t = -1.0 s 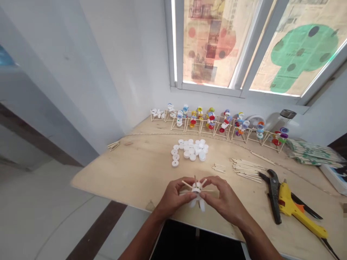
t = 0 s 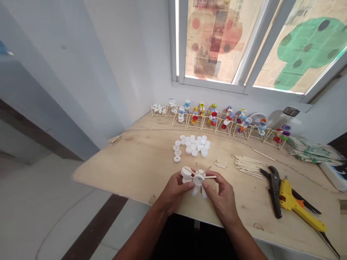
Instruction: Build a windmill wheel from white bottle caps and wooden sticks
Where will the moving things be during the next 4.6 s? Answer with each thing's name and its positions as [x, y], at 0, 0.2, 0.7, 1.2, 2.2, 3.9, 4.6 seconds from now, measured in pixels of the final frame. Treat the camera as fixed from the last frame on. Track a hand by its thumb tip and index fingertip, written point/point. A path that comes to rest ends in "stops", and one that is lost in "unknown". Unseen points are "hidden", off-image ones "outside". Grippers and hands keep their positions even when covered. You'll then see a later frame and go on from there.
bottle cap and stick windmill wheel: [198, 179] [197, 178] [190, 175] [186, 172] [186, 173] [189, 172] [191, 174]
yellow hot glue gun: [293, 202] [293, 202] [293, 202] [293, 202] [293, 202] hidden [220, 193]
white bottle cap: [204, 152] [204, 152] [204, 152] [204, 151] [201, 168] [199, 166] [199, 166]
left hand: [196, 185]/[197, 175] [195, 182]/[195, 174] [189, 178]/[187, 171] [184, 175]/[182, 169] [185, 175]/[182, 171] [190, 176]/[185, 171] [192, 179]/[188, 171]
right hand: [204, 182]/[203, 175] [202, 182]/[202, 175] [207, 177]/[205, 168] [204, 156]/[206, 152] [205, 173]/[204, 166] unknown

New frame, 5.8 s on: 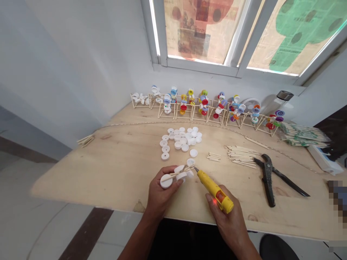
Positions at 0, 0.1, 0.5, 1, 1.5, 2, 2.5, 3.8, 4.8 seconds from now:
bottle cap and stick windmill wheel: [181, 173] [181, 173] [180, 174] [179, 174] [178, 173] [179, 173] [166, 170] [165, 172] [186, 175]
yellow hot glue gun: [214, 190] [214, 190] [211, 194] [218, 192] [218, 195] [292, 186] [282, 183] [286, 191] [286, 191]
white bottle cap: [191, 162] [191, 162] [191, 162] [191, 162] [191, 162] [191, 162] [191, 162] [185, 158] [205, 171]
left hand: [183, 181]/[177, 171] [183, 180]/[177, 171] [183, 180]/[176, 171] [182, 180]/[176, 172] [181, 180]/[174, 174] [181, 179]/[173, 173] [168, 175]/[161, 171] [165, 177]/[160, 172] [186, 180]/[181, 173]
right hand: [208, 197]/[211, 202] [209, 196]/[211, 201] [206, 201]/[208, 205] [211, 199]/[215, 204] [216, 201]/[217, 200] [289, 192]/[291, 188] [284, 191]/[286, 182] [188, 165]/[189, 157] [206, 177]/[200, 166]

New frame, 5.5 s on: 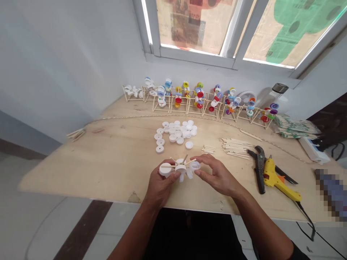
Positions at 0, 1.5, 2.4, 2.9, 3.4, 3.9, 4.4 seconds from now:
bottle cap and stick windmill wheel: [181, 167] [180, 167] [187, 173] [188, 173] [188, 173] [188, 173] [184, 170]
white bottle cap: [195, 165] [195, 168] [199, 173] [200, 174] [200, 174] [200, 173] [198, 171]
left hand: [180, 172]/[175, 166] [180, 172]/[175, 164] [187, 180]/[184, 168] [188, 181]/[186, 169] [188, 181]/[186, 169] [187, 181]/[186, 169] [182, 176]/[179, 167]
right hand: [195, 172]/[189, 161] [195, 172]/[193, 159] [200, 172]/[196, 163] [201, 176]/[194, 164] [201, 174]/[193, 164] [199, 174]/[193, 163] [215, 172]/[210, 167]

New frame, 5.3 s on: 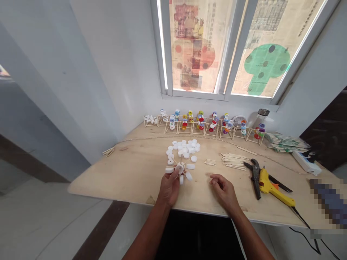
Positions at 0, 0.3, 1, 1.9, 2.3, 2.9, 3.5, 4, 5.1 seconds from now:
yellow hot glue gun: [269, 186] [269, 186] [269, 186] [266, 181] [259, 177] [208, 178] [205, 177] stops
right hand: [212, 181]/[210, 178] [215, 179]/[212, 177] [215, 180]/[212, 178] [275, 192]/[269, 182] [249, 185]/[249, 175] [206, 184]/[207, 186] [204, 183]/[207, 187] [205, 183]/[207, 186] [205, 183]/[209, 189]

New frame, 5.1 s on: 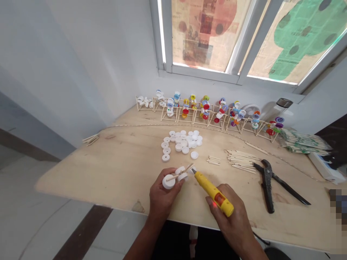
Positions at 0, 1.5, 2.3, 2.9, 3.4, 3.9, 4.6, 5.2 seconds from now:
bottle cap and stick windmill wheel: [181, 174] [167, 172] [169, 174] [179, 174] [182, 177] [183, 179] [187, 186] [189, 192]
yellow hot glue gun: [213, 193] [282, 196] [284, 199] stops
white bottle cap: [191, 170] [179, 168] [182, 173] [191, 176] [193, 181] [193, 182] hidden hidden
white bottle cap: [195, 155] [195, 155] [195, 159] [203, 162] [199, 171] [195, 174] [199, 179] [202, 187]
left hand: [183, 180]/[177, 174] [167, 176]/[161, 169] [170, 178]/[166, 170] [179, 180]/[176, 171] [183, 183]/[179, 173] [183, 184]/[180, 174] [185, 193]/[187, 183] [187, 200]/[190, 192]
right hand: [211, 199]/[215, 207] [287, 198]/[282, 182] [197, 163]/[197, 158] [203, 167]/[199, 161] [199, 174]/[195, 165] [195, 180]/[190, 171] [204, 180]/[199, 177] [202, 185]/[201, 187]

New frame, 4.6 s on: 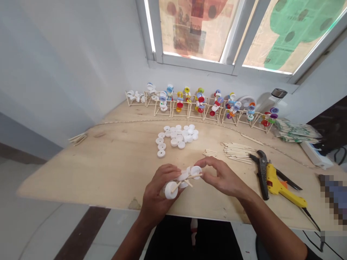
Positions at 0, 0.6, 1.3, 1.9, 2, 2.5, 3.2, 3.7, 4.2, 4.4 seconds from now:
bottle cap and stick windmill wheel: [184, 180] [186, 186] [184, 182] [188, 184] [188, 183] [185, 175] [155, 171] [151, 169] stops
white bottle cap: [196, 172] [199, 180] [199, 179] hidden hidden hidden hidden hidden hidden hidden
white bottle cap: [182, 144] [182, 144] [182, 144] [182, 144] [182, 144] [182, 144] [182, 144] [183, 154] [183, 157] [183, 157]
left hand: [182, 187]/[183, 177] [183, 194]/[186, 186] [183, 190]/[183, 180] [193, 196]/[189, 184] [193, 196]/[189, 184] [178, 183]/[184, 167] [152, 171]/[151, 165] [148, 171]/[146, 164] stops
right hand: [200, 173]/[195, 170] [199, 178]/[198, 180] [207, 177]/[202, 167] [194, 190]/[190, 181] [194, 190]/[191, 182] [190, 175]/[189, 171] [188, 152]/[185, 150] [182, 152]/[183, 152] [180, 146]/[179, 147] [190, 154]/[188, 156]

